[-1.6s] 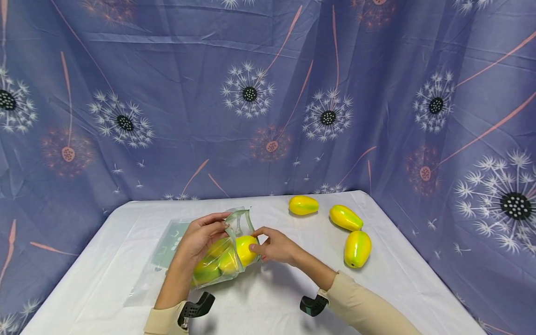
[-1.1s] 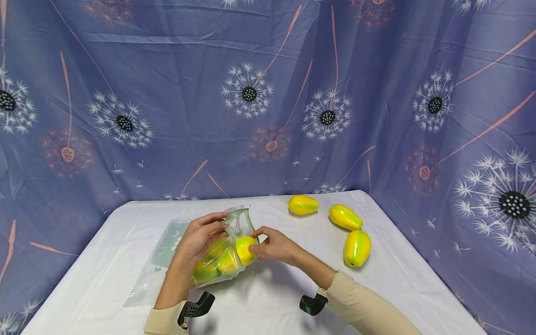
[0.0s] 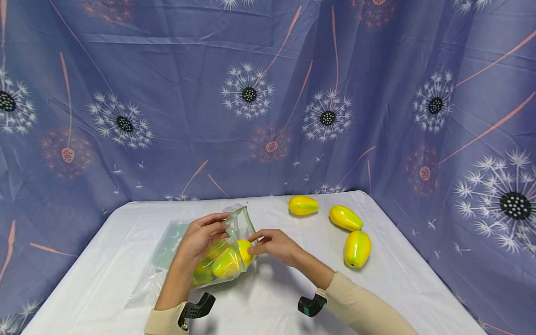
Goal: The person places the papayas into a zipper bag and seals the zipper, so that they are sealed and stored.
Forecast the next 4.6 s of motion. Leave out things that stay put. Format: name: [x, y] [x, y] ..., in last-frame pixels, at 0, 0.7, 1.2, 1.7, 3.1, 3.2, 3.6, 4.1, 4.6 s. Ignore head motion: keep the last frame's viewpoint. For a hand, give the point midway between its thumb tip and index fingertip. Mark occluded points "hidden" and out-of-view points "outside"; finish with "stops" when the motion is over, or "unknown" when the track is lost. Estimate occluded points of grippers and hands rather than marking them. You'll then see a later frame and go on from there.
right hand: [247, 250] [248, 250] [269, 236] [298, 220] [365, 226] [366, 227] [364, 233] [361, 237] [361, 237]

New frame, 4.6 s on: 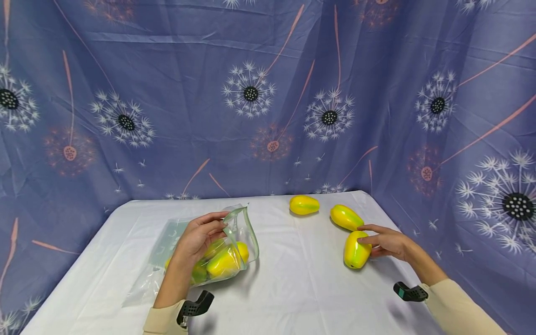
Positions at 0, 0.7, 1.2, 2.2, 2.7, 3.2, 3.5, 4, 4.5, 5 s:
yellow-green papaya: [358, 249] [357, 250] [355, 248] [325, 231] [309, 224] [288, 218] [273, 217] [257, 222] [249, 224] [246, 226]
right hand: [362, 237] [360, 238] [358, 236] [327, 219] [309, 211] [288, 207] [275, 207] [260, 213] [252, 216] [250, 222]

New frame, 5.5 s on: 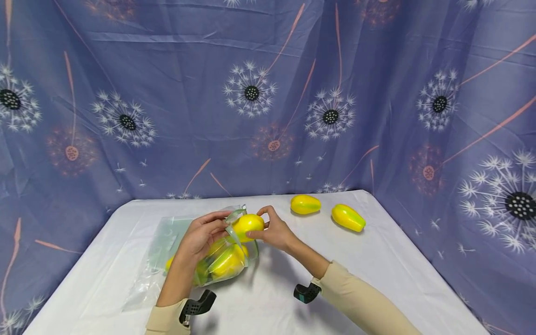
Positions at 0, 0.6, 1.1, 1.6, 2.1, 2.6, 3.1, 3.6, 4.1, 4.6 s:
yellow-green papaya: [196, 274] [169, 267] [168, 267] [168, 267] [168, 267] [168, 267] [195, 274] [202, 270] stops

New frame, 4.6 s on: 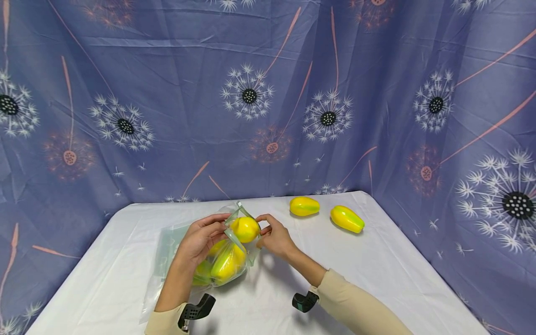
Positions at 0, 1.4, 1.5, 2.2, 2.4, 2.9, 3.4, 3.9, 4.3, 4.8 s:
right hand: [255, 236] [255, 237] [260, 234] [304, 211] [318, 209] [347, 207] [358, 213] [358, 219] [356, 222] [354, 221]

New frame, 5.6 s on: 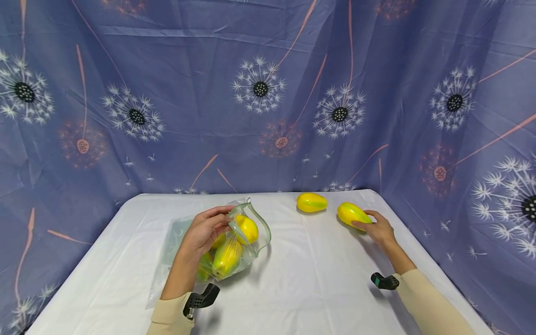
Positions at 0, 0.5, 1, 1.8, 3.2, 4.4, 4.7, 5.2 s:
yellow-green papaya: [227, 257] [227, 257] [227, 257] [227, 257] [224, 259] [222, 261] [216, 262] [216, 262]
yellow-green papaya: [245, 230] [245, 230] [245, 230] [245, 230] [241, 233] [232, 239] stops
yellow-green papaya: [354, 216] [340, 210] [318, 206] [292, 212] [274, 233] [260, 238] [257, 239] [250, 241]
yellow-green papaya: [203, 268] [203, 268] [203, 268] [203, 268] [184, 252] [182, 255] [181, 256] [175, 257]
yellow-green papaya: [218, 241] [218, 241] [218, 241] [218, 241] hidden [194, 228] [191, 229] [188, 230]
right hand: [363, 218] [347, 211] [325, 208] [298, 212] [278, 233] [270, 234] [267, 236] [261, 238]

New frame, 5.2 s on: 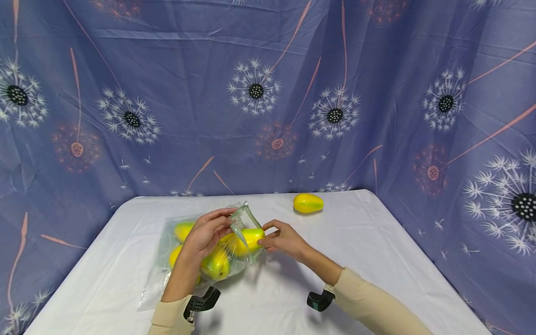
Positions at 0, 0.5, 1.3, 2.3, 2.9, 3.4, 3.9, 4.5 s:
yellow-green papaya: [247, 242] [244, 244] [242, 246] [239, 250] stops
right hand: [258, 239] [255, 240] [255, 245] [256, 245] [279, 216] [302, 195] [311, 190] [315, 198]

